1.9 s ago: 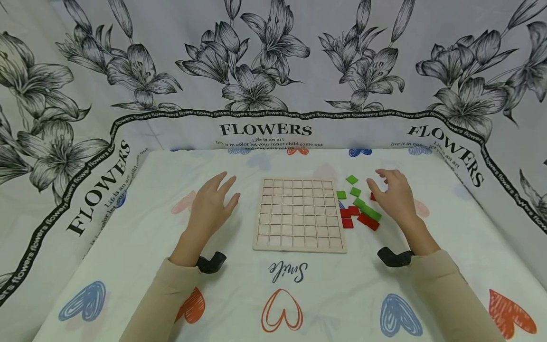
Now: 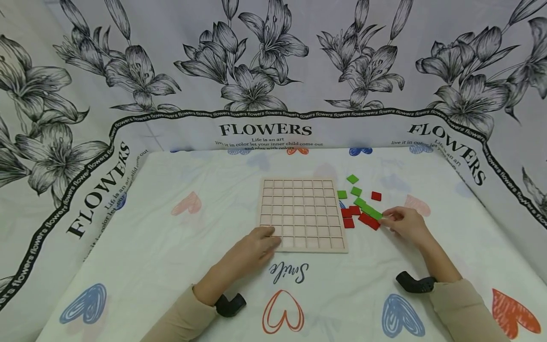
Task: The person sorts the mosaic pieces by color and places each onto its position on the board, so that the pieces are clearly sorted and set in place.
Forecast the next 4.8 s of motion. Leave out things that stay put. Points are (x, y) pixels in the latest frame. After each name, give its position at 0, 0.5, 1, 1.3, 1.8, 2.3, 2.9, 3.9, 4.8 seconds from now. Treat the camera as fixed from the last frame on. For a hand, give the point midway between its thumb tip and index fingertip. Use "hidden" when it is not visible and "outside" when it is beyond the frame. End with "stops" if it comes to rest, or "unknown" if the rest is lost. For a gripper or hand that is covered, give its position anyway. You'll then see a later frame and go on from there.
green square tile: (376, 216) (376, 215) (376, 214) (367, 211) (346, 213) (327, 210) (308, 208) (281, 199) (270, 192)
right hand: (376, 220) (376, 219) (376, 218) (368, 215) (346, 217) (328, 214) (308, 210) (279, 201) (267, 193)

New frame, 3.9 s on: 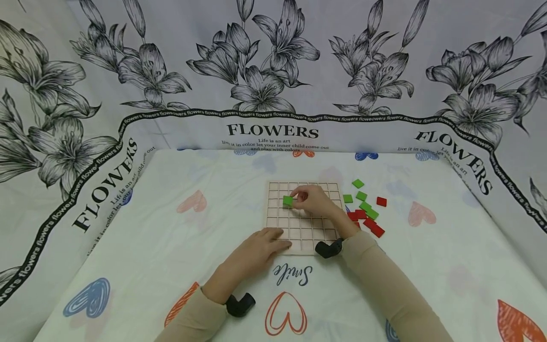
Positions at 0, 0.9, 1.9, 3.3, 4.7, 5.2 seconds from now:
green square tile: (288, 200) (277, 193) (273, 194) (266, 193) stops
right hand: (285, 202) (274, 194) (269, 194) (311, 183) (352, 184) (358, 183)

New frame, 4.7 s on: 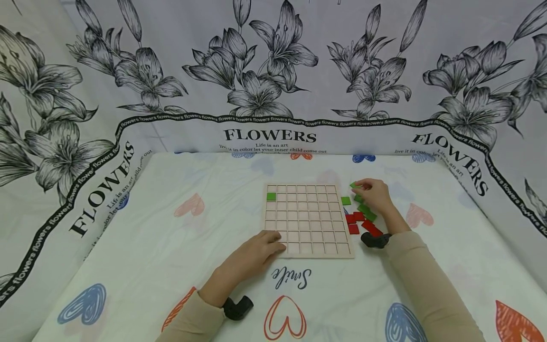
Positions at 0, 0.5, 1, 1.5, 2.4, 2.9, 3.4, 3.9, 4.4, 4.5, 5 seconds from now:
green square tile: (355, 185) (355, 186) (355, 186) (354, 188) (335, 194) (325, 197) (314, 205) (305, 209) (295, 208) (294, 208) (286, 205)
left hand: (277, 253) (273, 255) (271, 256) (262, 265) (270, 259) (271, 259) (275, 258) (275, 259) (274, 259) (273, 259) (268, 260)
right hand: (350, 187) (356, 186) (355, 188) (353, 189) (334, 196) (323, 200) (312, 208) (302, 212) (293, 211) (291, 210) (282, 207)

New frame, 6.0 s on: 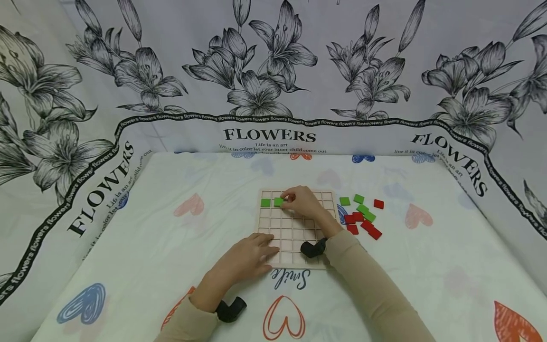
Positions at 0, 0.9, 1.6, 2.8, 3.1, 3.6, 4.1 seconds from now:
right hand: (274, 203) (271, 203) (274, 204) (292, 210) (298, 210) (308, 208) (319, 208)

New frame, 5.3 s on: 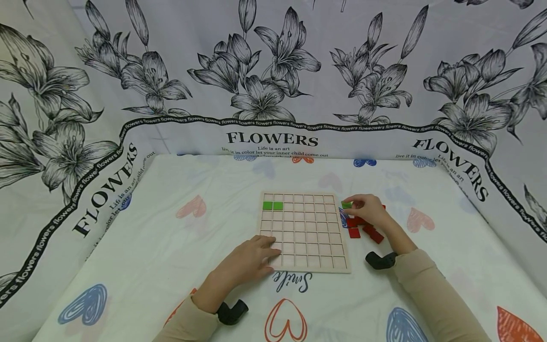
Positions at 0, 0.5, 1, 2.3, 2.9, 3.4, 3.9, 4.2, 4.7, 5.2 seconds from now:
green square tile: (346, 205) (347, 204) (346, 204) (347, 206) (341, 208) (335, 210) (330, 210) (326, 208) (320, 208) (314, 208)
right hand: (339, 208) (343, 205) (345, 205) (346, 208) (339, 210) (333, 211) (328, 212) (323, 211) (318, 210) (312, 210)

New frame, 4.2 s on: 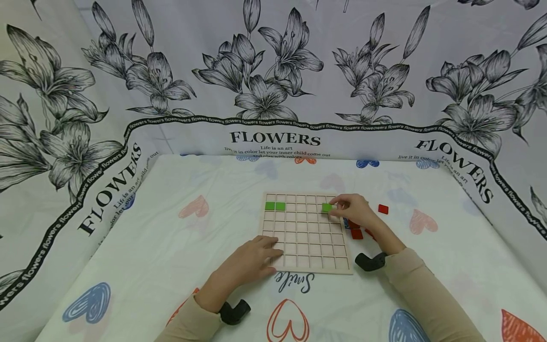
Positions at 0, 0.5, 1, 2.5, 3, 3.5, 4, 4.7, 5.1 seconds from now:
green square tile: (327, 207) (321, 206) (315, 206) (302, 205) (298, 205) (293, 205) stops
right hand: (324, 210) (319, 209) (313, 209) (299, 207) (295, 207) (290, 208) (288, 208) (291, 208) (295, 209)

